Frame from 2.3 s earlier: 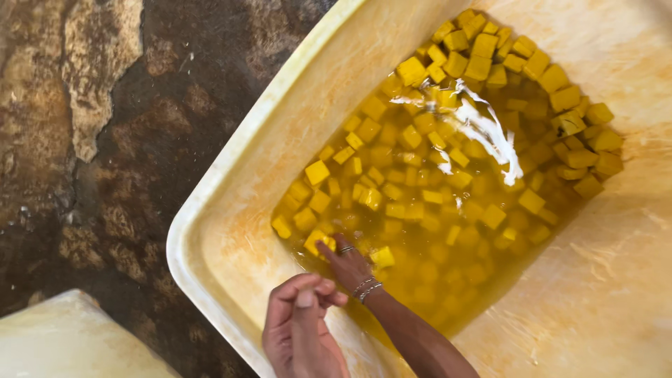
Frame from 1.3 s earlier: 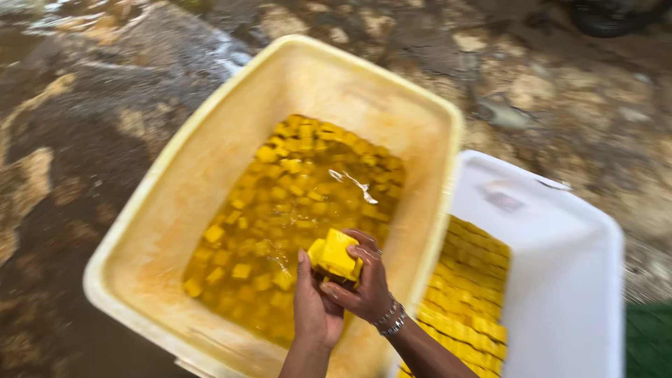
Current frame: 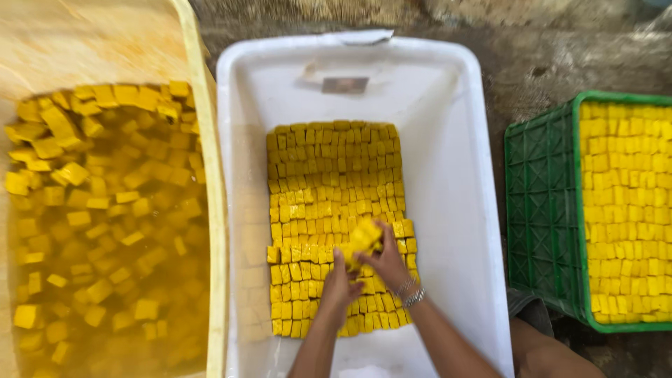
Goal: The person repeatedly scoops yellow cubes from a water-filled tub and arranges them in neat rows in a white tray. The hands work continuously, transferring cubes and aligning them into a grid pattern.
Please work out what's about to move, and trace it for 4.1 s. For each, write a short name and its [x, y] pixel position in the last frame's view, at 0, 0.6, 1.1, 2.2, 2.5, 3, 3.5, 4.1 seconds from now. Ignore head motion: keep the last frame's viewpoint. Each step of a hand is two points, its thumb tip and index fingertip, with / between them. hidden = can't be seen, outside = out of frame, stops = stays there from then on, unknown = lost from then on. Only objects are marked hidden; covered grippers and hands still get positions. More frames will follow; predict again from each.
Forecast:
handful of yellow cubes: hidden hidden hidden hidden hidden [226, 224] [167, 230] [162, 250]
left hand: [336, 257]/[353, 265] [359, 221]/[360, 240] [370, 221]/[360, 241] [20, 374]/[43, 360] outside/[12, 359] outside/[24, 362] outside/[35, 364] outside/[11, 370]
right hand: [355, 257]/[371, 226] [377, 257]/[363, 249] [382, 249]/[372, 243] [205, 222]/[212, 217] [233, 230]/[240, 227] [218, 231]/[231, 225] [163, 240]/[171, 223] [168, 256]/[160, 244]

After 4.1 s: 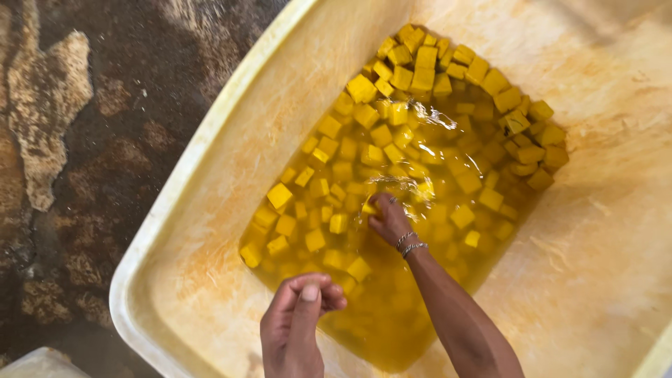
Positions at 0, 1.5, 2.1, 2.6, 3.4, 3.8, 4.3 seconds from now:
handful of yellow cubes: [371, 208] [325, 249] [308, 245] [298, 247] [475, 346] outside [627, 371]
left hand: [307, 286]/[325, 282] [267, 303]/[286, 295] [250, 318]/[271, 311] [267, 305]/[287, 301] [419, 351]/[436, 323] outside outside/[630, 351]
right hand: [371, 217]/[374, 202] [319, 264]/[331, 241] [306, 264]/[304, 235] [306, 269]/[297, 244] [451, 370]/[502, 326] outside [606, 375]/[640, 360]

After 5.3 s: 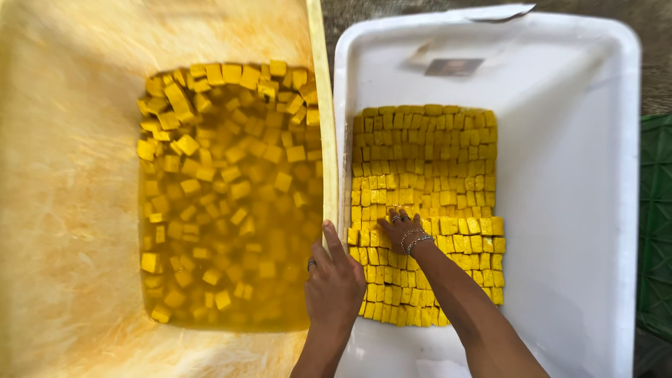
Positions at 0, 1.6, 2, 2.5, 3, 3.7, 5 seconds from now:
right hand: [393, 240]/[381, 218] [381, 359]/[382, 341] outside/[382, 369] outside outside [264, 227]/[274, 211] [249, 208]/[240, 194]

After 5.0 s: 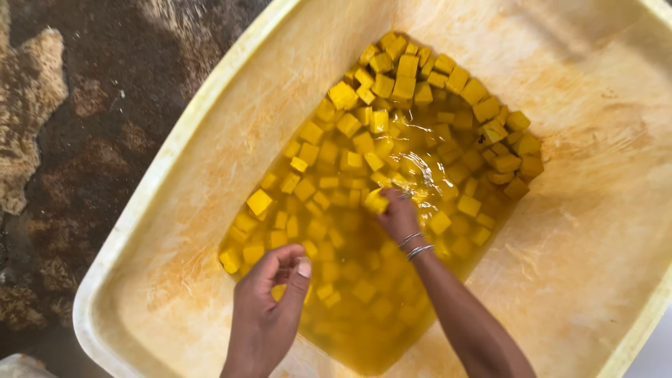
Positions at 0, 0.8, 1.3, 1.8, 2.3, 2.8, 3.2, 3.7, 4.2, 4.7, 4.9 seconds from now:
handful of yellow cubes: [377, 202] [377, 210] [344, 220] [347, 214] [349, 224] [341, 216] [327, 279] outside outside outside outside
left hand: [305, 267]/[300, 252] [307, 263]/[300, 247] [306, 268]/[297, 253] [308, 270]/[297, 254] [328, 276]/[317, 261] [297, 274]/[292, 260] [268, 289]/[295, 273] outside outside outside outside
right hand: [380, 213]/[384, 195] [382, 225]/[378, 204] [351, 230]/[338, 215] [355, 232]/[345, 216] [355, 242]/[339, 215] [330, 226]/[355, 208] [306, 305]/[356, 261] outside outside outside outside

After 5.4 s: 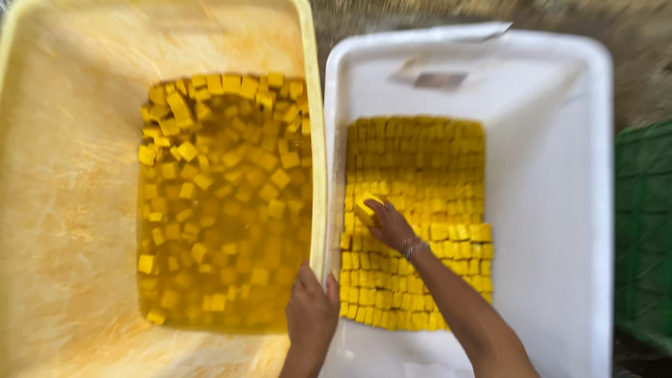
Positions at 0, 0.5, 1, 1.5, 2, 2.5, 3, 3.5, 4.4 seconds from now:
handful of yellow cubes: [368, 209] [353, 219] [352, 219] hidden hidden hidden hidden hidden hidden
handful of yellow cubes: hidden hidden hidden hidden hidden hidden [301, 209] [296, 200] [248, 201]
left hand: [330, 278]/[306, 265] [330, 281]/[307, 269] [332, 281]/[308, 269] [340, 277]/[318, 266] [191, 297]/[200, 290] [113, 291]/[132, 283] [119, 292]/[134, 285] [120, 293]/[134, 286] [126, 294]/[139, 288]
right hand: [370, 231]/[367, 204] [362, 231]/[349, 224] [341, 248]/[348, 220] [352, 244]/[364, 216] [258, 255]/[258, 238] [314, 208]/[315, 197] [299, 216]/[307, 207] [293, 207]/[299, 197] [252, 210]/[245, 196]

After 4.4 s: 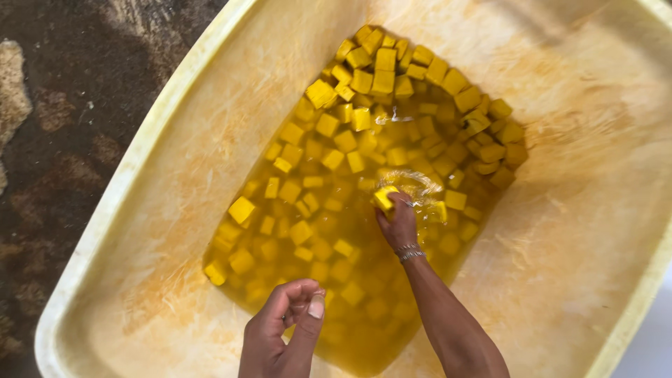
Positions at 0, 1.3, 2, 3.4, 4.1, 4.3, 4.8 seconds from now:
handful of yellow cubes: [385, 198] [324, 215] [311, 211] [310, 221] [305, 215] [311, 214] [326, 238]
left hand: [316, 300]/[316, 288] [277, 335]/[284, 327] [297, 349]/[295, 339] [298, 309]/[304, 299] [286, 316]/[294, 309] [283, 307]/[291, 300] [277, 280]/[287, 266]
right hand: [379, 208]/[391, 193] [330, 228]/[322, 210] [332, 226]/[308, 214] [318, 204]/[320, 215] [320, 190]/[329, 189] [327, 193]/[324, 191] [345, 235]/[340, 220]

